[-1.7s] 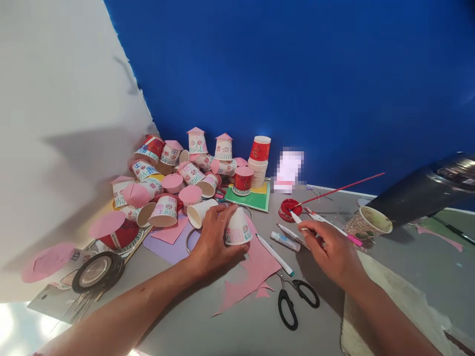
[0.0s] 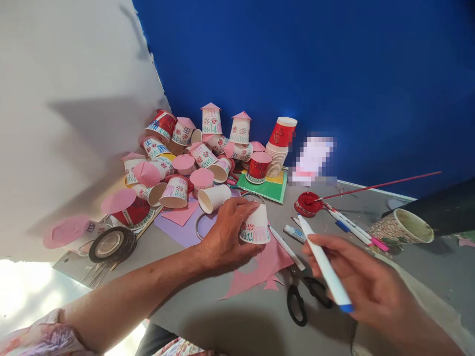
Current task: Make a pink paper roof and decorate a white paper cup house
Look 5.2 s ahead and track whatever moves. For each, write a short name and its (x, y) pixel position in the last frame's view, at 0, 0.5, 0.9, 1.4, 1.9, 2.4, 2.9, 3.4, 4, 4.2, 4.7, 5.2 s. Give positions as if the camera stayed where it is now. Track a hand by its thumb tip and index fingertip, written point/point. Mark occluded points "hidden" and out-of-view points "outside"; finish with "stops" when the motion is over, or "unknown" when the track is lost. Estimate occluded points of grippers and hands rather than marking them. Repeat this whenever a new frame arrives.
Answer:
decorated white paper cup: (255, 225) (261, 239) (262, 240) (262, 241) (262, 240) (263, 240) (264, 239) (264, 239) (265, 239) (266, 239) stops
white marker with blue end: (324, 263) (313, 279) (305, 281) (303, 279) (305, 279) (306, 277) (309, 276) (316, 277) (318, 277) (316, 277) (322, 275) (328, 276)
left hand: (258, 243)/(262, 206) (265, 257)/(273, 220) (263, 256)/(275, 222) (263, 258)/(277, 221) (268, 259)/(275, 223) (270, 257)/(276, 224) (268, 256)/(274, 224) (270, 260)/(272, 223) (270, 260)/(274, 223) (272, 261)/(275, 222) stops
right hand: (330, 282)/(314, 244) (292, 271)/(287, 270) (286, 273)/(280, 271) (285, 272)/(278, 270) (285, 271)/(279, 269) (287, 269)/(284, 267) (288, 268)/(286, 266) (293, 267)/(291, 266) (295, 268)/(292, 266) (294, 268)/(290, 266) (299, 266)/(296, 264) (301, 263)/(298, 262)

